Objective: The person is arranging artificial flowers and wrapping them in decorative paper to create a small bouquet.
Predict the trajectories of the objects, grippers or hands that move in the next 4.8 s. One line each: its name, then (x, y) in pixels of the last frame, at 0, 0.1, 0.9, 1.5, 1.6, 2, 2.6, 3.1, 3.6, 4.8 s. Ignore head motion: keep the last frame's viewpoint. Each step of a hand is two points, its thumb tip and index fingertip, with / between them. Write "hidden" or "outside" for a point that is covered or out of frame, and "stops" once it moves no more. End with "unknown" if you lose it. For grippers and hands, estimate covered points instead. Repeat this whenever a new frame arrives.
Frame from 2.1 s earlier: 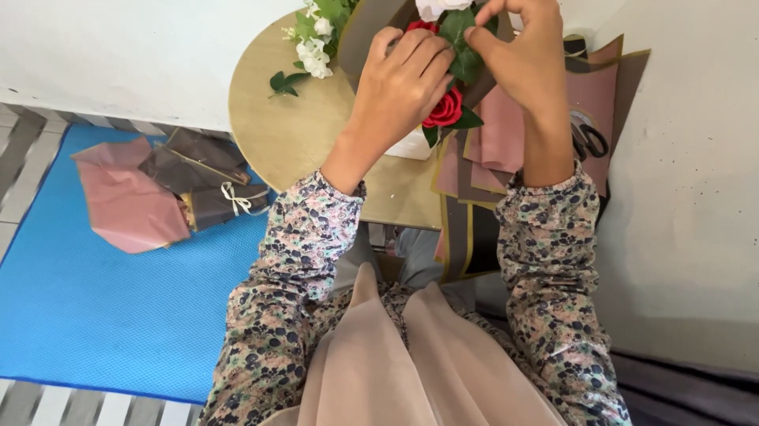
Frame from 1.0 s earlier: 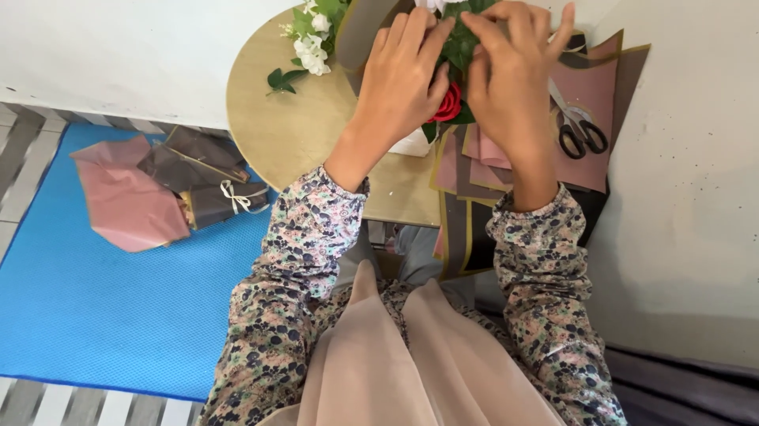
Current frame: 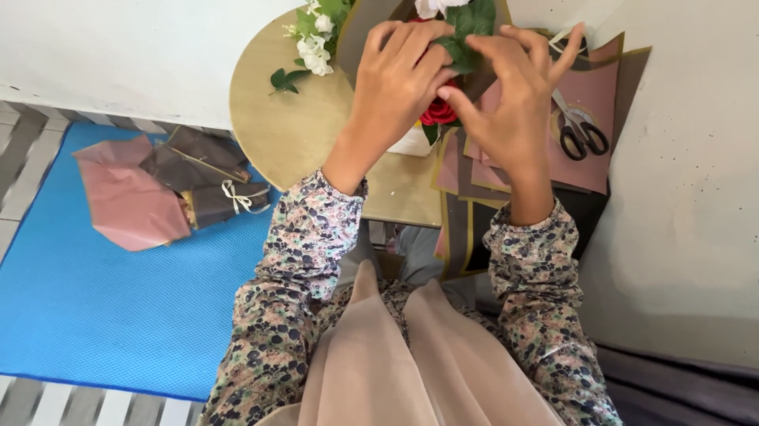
left hand: (441, 53)/(441, 59) (436, 61)/(439, 48) (413, 67)/(417, 56) (420, 78)/(413, 74) (422, 79)/(417, 75) (420, 70)/(432, 39) (426, 68)/(424, 59) (437, 73)/(451, 78) (441, 75)/(449, 82) (404, 75)/(408, 70)
right hand: (442, 76)/(466, 49) (452, 69)/(466, 55) (437, 61)/(429, 64) (442, 63)/(439, 59) (438, 63)/(439, 58) (439, 59)/(438, 52) (452, 58)/(446, 46) (482, 92)/(464, 77) (470, 82)/(478, 80) (438, 77)/(422, 71)

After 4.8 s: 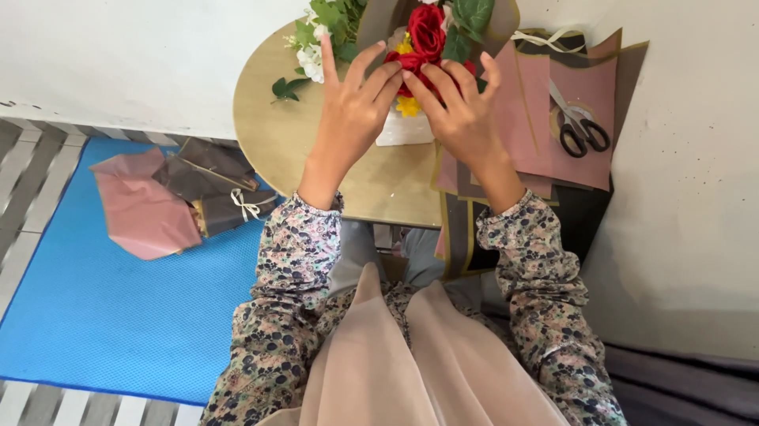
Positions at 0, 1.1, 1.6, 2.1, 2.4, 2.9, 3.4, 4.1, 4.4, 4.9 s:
left hand: (395, 78)/(398, 73) (411, 90)/(404, 64) (420, 77)/(430, 79) (406, 123)/(418, 110) (415, 120)/(431, 95) (423, 121)/(426, 91) (424, 119)/(432, 91) (423, 89)/(419, 82) (416, 94)/(429, 88) (428, 91)/(422, 86)
right hand: (428, 78)/(412, 73) (448, 88)/(449, 74) (443, 86)/(452, 89) (449, 78)/(462, 77) (446, 80)/(458, 80) (443, 80)/(455, 80) (444, 78)/(452, 79) (443, 79)/(452, 81) (444, 80)/(453, 81) (439, 89)/(458, 66)

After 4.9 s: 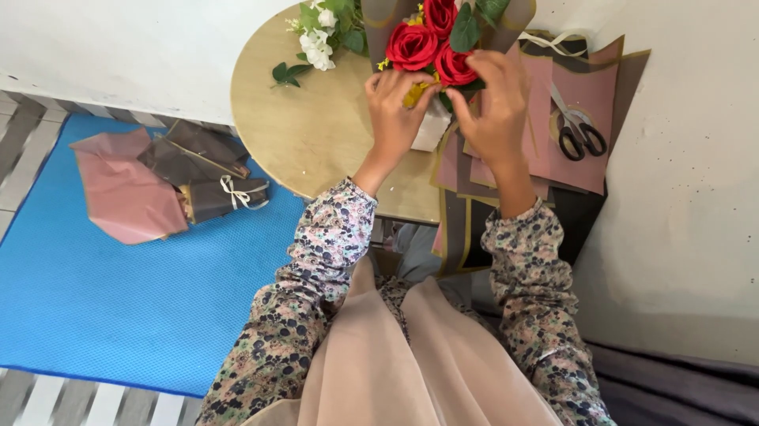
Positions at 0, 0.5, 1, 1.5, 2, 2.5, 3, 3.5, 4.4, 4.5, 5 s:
left hand: (438, 86)/(432, 80) (436, 85)/(426, 81) (437, 84)/(425, 84) (437, 83)/(425, 76) (427, 90)/(420, 80) (407, 103)/(402, 84) (416, 96)/(407, 86) (428, 95)/(402, 70) (405, 93)/(406, 75) (403, 94)/(400, 76) (438, 106)/(451, 103)
right hand: (451, 84)/(473, 62) (492, 78)/(486, 92) (463, 97)/(458, 99) (435, 110)/(434, 100) (433, 100)/(430, 108) (430, 95)/(422, 93) (433, 100)/(425, 98) (432, 101)/(425, 102) (432, 104)/(425, 108) (431, 105)/(425, 104) (435, 110)/(430, 112)

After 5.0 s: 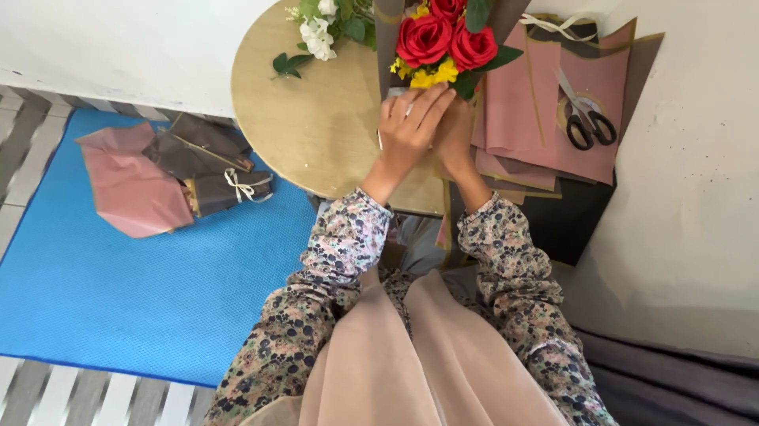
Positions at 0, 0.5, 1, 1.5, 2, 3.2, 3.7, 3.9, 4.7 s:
left hand: (442, 97)/(455, 93) (439, 79)/(440, 68) (449, 103)/(449, 80) (455, 110)/(453, 77) (441, 137)/(444, 108) (447, 122)/(450, 82) (422, 56)/(436, 46) (426, 54)/(436, 51) (451, 9)/(431, 38)

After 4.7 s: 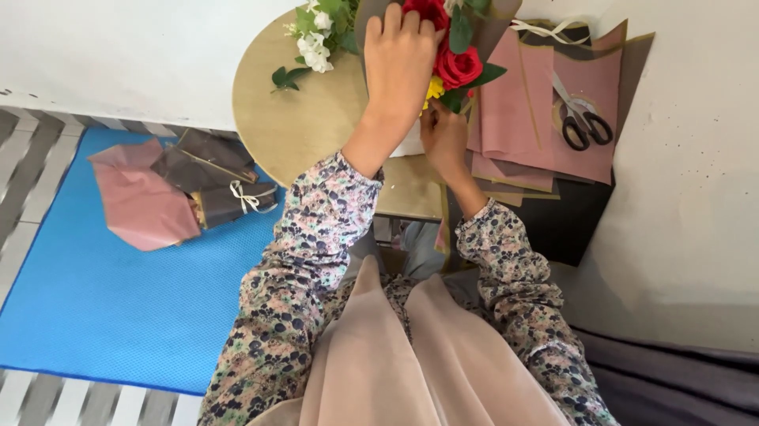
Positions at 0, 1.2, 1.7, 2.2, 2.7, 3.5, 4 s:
right hand: (430, 108)/(422, 106) (431, 110)/(426, 122) (431, 118)/(426, 123) (430, 121)/(431, 133) (429, 127)/(434, 142) (441, 147)/(442, 148) (464, 12)/outside

